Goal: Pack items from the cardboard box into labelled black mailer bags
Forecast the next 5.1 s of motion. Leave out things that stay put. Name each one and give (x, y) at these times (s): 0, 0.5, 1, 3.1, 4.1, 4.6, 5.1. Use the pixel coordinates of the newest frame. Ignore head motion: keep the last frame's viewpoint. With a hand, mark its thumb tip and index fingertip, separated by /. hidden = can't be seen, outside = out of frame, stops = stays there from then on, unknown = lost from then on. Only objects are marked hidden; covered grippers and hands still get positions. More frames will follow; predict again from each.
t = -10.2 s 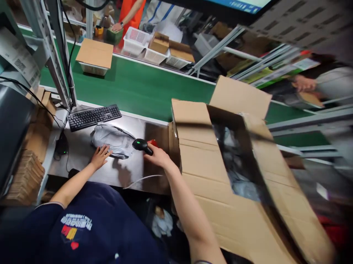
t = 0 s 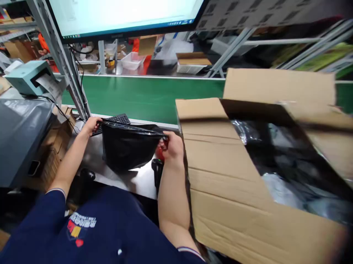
black mailer bag: (129, 145) (132, 148) (132, 157) (131, 156) (130, 152) (131, 150) (128, 151)
left hand: (103, 119)/(98, 123) (108, 154)/(106, 157) (110, 174)/(110, 173) (105, 171)/(115, 170) (104, 169)/(109, 167) (105, 152)/(106, 159) (103, 153)/(103, 152)

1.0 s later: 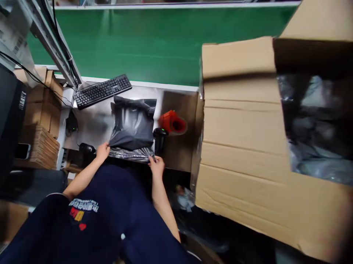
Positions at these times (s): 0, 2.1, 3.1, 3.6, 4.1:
black mailer bag: (132, 128) (131, 127) (131, 124) (132, 122) (128, 122)
left hand: (110, 148)/(110, 146) (105, 146)/(115, 143) (104, 145)/(109, 142) (103, 127)/(105, 134) (101, 128)/(100, 126)

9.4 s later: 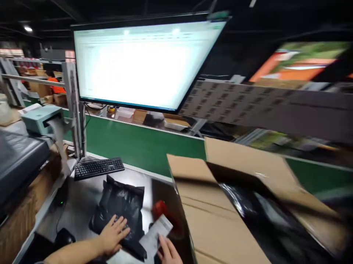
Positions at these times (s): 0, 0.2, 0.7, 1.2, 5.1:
black mailer bag: (120, 212) (118, 211) (119, 200) (117, 208) hidden
white shipping label: (156, 235) (147, 231) (131, 215) (120, 205) hidden
left hand: (122, 254)/(131, 230) (113, 248)/(125, 229) (113, 214)/(109, 197) (107, 218)/(103, 200) outside

